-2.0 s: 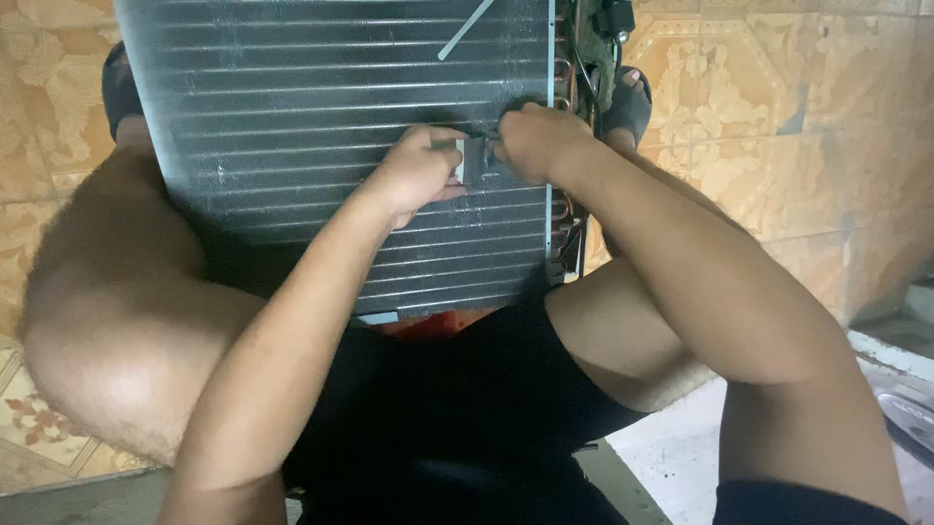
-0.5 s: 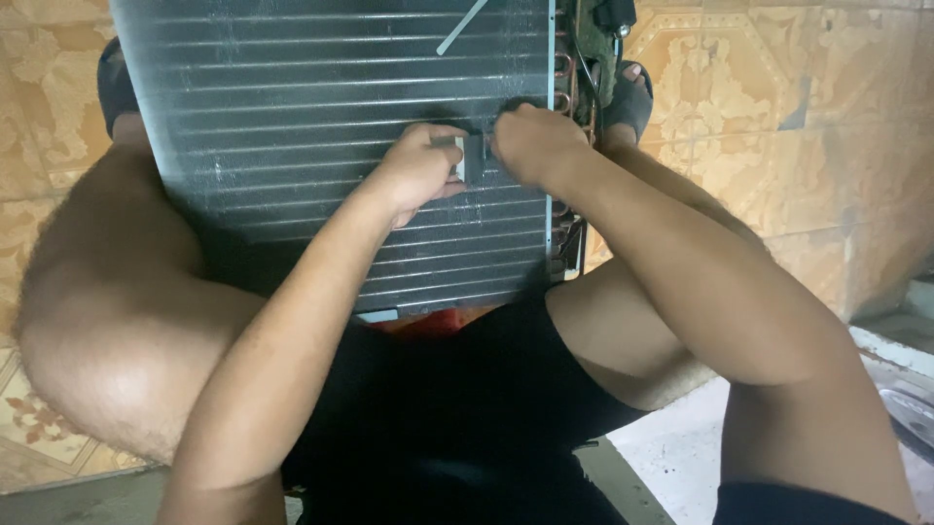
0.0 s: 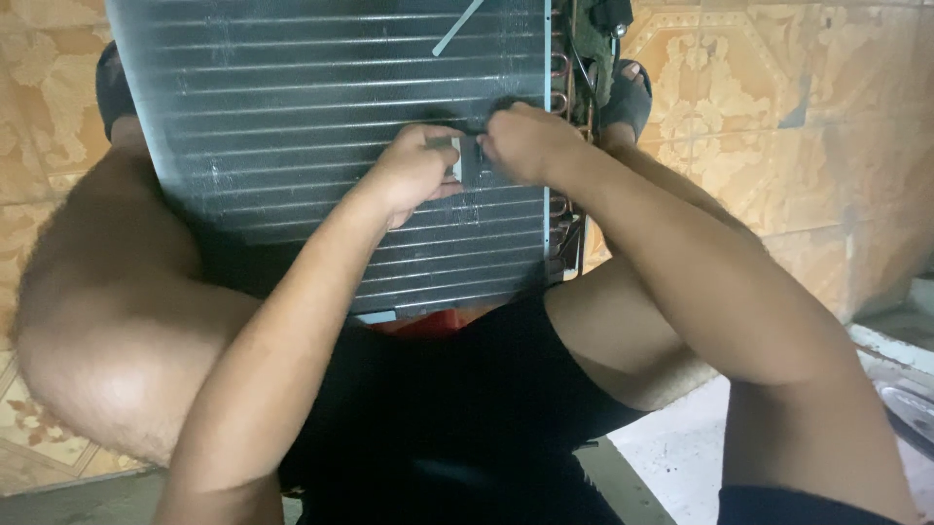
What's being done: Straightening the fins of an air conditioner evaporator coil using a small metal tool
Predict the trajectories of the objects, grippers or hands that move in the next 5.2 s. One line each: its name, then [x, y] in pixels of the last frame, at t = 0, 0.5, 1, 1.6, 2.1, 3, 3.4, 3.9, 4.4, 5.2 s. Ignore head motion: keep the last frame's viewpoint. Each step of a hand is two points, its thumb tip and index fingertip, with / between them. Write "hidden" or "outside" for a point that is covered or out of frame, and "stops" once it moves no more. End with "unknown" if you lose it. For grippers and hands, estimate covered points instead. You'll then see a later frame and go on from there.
bent silver metal strip: [461, 160] [462, 161] [462, 160] [461, 159] [464, 161] [465, 161] [467, 168] [466, 171] [467, 181] [464, 180]
small flat gray metal blade: [487, 155] [492, 137] [489, 139] [498, 126] [489, 122] [504, 133] [497, 164] [493, 165] stops
left hand: [459, 153]/[465, 133] [462, 147]/[474, 140] [460, 149]/[476, 139] [453, 151]/[468, 138] [458, 150]/[475, 136] [458, 153]/[472, 136] [464, 161]/[473, 139] [463, 167]/[469, 145] [465, 178]/[471, 156] [459, 173]/[466, 156]
right hand: [489, 139]/[501, 165] [488, 126]/[517, 146] [480, 123]/[510, 139] [497, 113]/[524, 131] [485, 113]/[515, 126] [498, 119]/[526, 135] [499, 148]/[522, 164] [496, 150]/[520, 168] [496, 165]/[514, 179] [489, 148]/[503, 166]

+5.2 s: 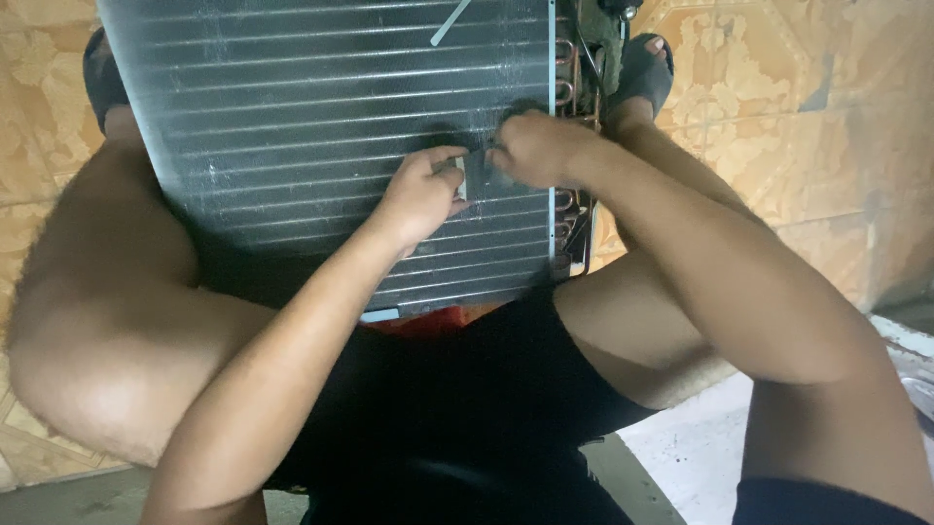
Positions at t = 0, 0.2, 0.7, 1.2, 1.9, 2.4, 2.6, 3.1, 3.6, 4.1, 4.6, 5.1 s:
bent silver metal strip: [467, 176] [469, 176] [470, 175] [470, 176] [470, 174] [468, 175] [467, 177] [468, 175] [467, 171] [466, 169] [468, 171] [465, 156]
small flat gray metal blade: [493, 165] [507, 148] [501, 153] [500, 152] [498, 157] [493, 158] [491, 159] [487, 160] [495, 142] stops
left hand: [462, 169]/[469, 151] [462, 169]/[474, 149] [465, 167]/[479, 147] [467, 171]/[475, 148] [468, 169]/[477, 150] [459, 165]/[466, 148] [456, 165]/[464, 150] [460, 163]/[467, 148] [457, 159]/[475, 144] [458, 160]/[473, 143] [461, 161]/[473, 146] [455, 143]/[470, 128]
right hand: [493, 142]/[508, 161] [499, 134]/[536, 156] [497, 142]/[526, 154] [504, 128]/[522, 153] [504, 144]/[528, 159] [514, 154]/[520, 159] [520, 152]/[521, 160] [518, 155]/[524, 178] [489, 126]/[515, 133] [521, 138]/[520, 152] [526, 134]/[515, 141] [528, 129]/[523, 148]

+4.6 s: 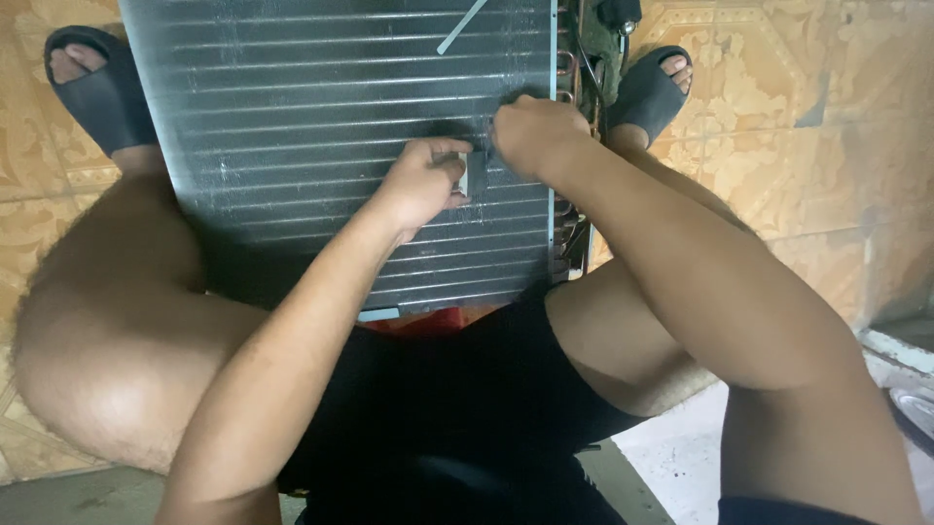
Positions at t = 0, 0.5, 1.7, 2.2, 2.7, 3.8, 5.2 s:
bent silver metal strip: [468, 174] [466, 159] stops
left hand: [461, 163]/[474, 149] [456, 145]/[471, 132] [456, 145]/[469, 128] [453, 144]/[468, 128] [449, 147]/[463, 129] [454, 148]/[470, 132] [460, 147]/[481, 137]
right hand: [525, 138]/[514, 146] [526, 135]/[522, 153] [519, 133]/[515, 144] [515, 133]/[510, 133] [519, 138]/[512, 137] [513, 137]/[508, 129] [502, 128]/[496, 122]

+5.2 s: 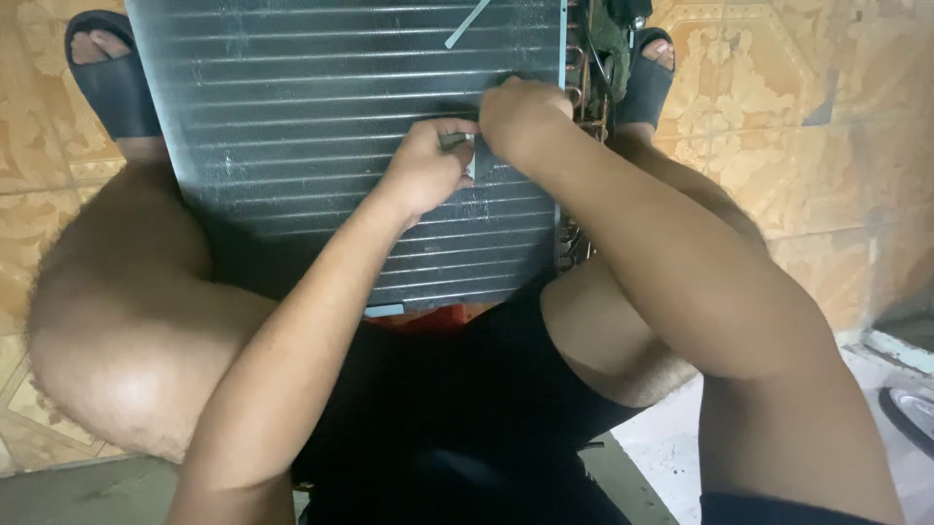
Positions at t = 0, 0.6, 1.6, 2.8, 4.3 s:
bent silver metal strip: [473, 156] [469, 167] hidden [388, 261] [388, 261]
small flat gray metal blade: hidden hidden [496, 141] [493, 127] [503, 115]
left hand: [468, 144]/[489, 133] [463, 158]/[466, 144] [342, 280]/[353, 280] [139, 173]/[143, 155] [154, 178]/[132, 130]
right hand: [510, 124]/[504, 118] [502, 126]/[506, 132] [492, 132]/[525, 146] [487, 107]/[516, 129] [489, 94]/[530, 130]

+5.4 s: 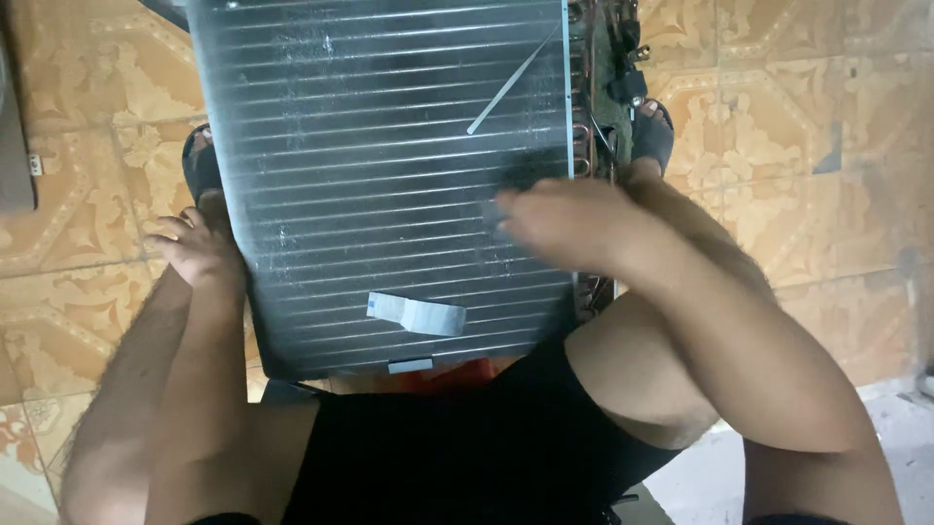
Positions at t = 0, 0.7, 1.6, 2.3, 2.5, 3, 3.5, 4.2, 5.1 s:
bent silver metal strip: [416, 314] [416, 314] [416, 314] [416, 314] [416, 314] [416, 314] [429, 321] [476, 236] [486, 229]
small flat gray metal blade: [495, 213] [551, 196] [528, 201] [530, 197] [528, 200] [518, 229] [510, 216] [494, 219] [514, 227]
left hand: [219, 247]/[201, 225] [224, 270]/[211, 226] [213, 235]/[199, 205] [216, 249]/[197, 216] [220, 253]/[213, 222] [240, 271]/[204, 217] [402, 331]/[406, 304] [450, 267]/[449, 264] [454, 267]/[465, 235]
right hand: [499, 224]/[517, 237] [556, 200]/[589, 211] [533, 213]/[554, 210] [534, 206]/[556, 212] [533, 206]/[554, 215] [517, 232]/[556, 248] [522, 227]/[545, 235] [504, 227]/[525, 228] [543, 234]/[541, 221]

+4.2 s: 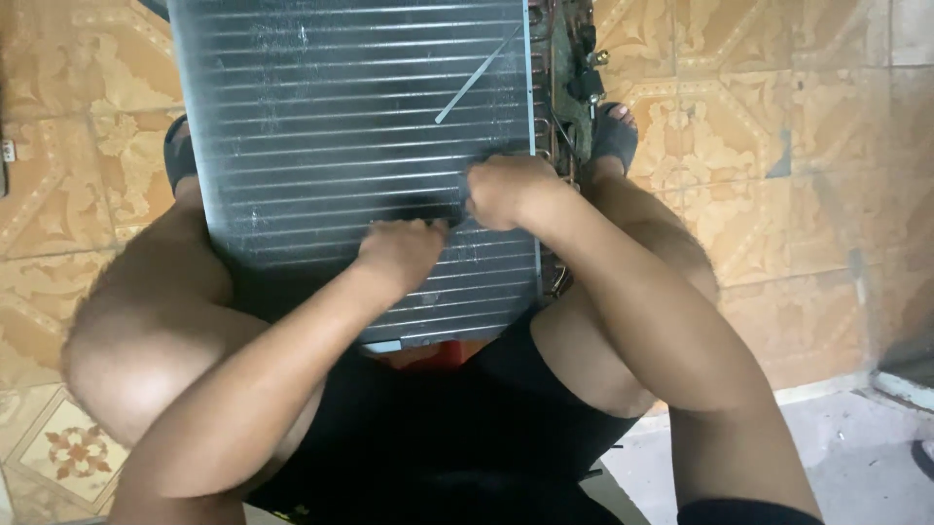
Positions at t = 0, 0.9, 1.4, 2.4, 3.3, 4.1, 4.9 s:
bent silver metal strip: [451, 217] [457, 211] [460, 217] [463, 221] [464, 224] [462, 222] [466, 236]
small flat gray metal blade: [466, 195] [485, 206] [489, 209] [483, 216] [481, 219] [480, 218] [481, 226]
left hand: [425, 244]/[425, 243] [428, 242]/[440, 215] [439, 240]/[443, 212] [443, 249]/[441, 226] [446, 244]/[445, 222] [446, 243]/[443, 240] [451, 253]/[450, 261]
right hand: [474, 203]/[494, 205] [511, 212]/[511, 202] [517, 220]/[514, 209] [510, 222]/[517, 222] [509, 224]/[515, 228] [508, 227]/[514, 229] [504, 238]/[510, 239]

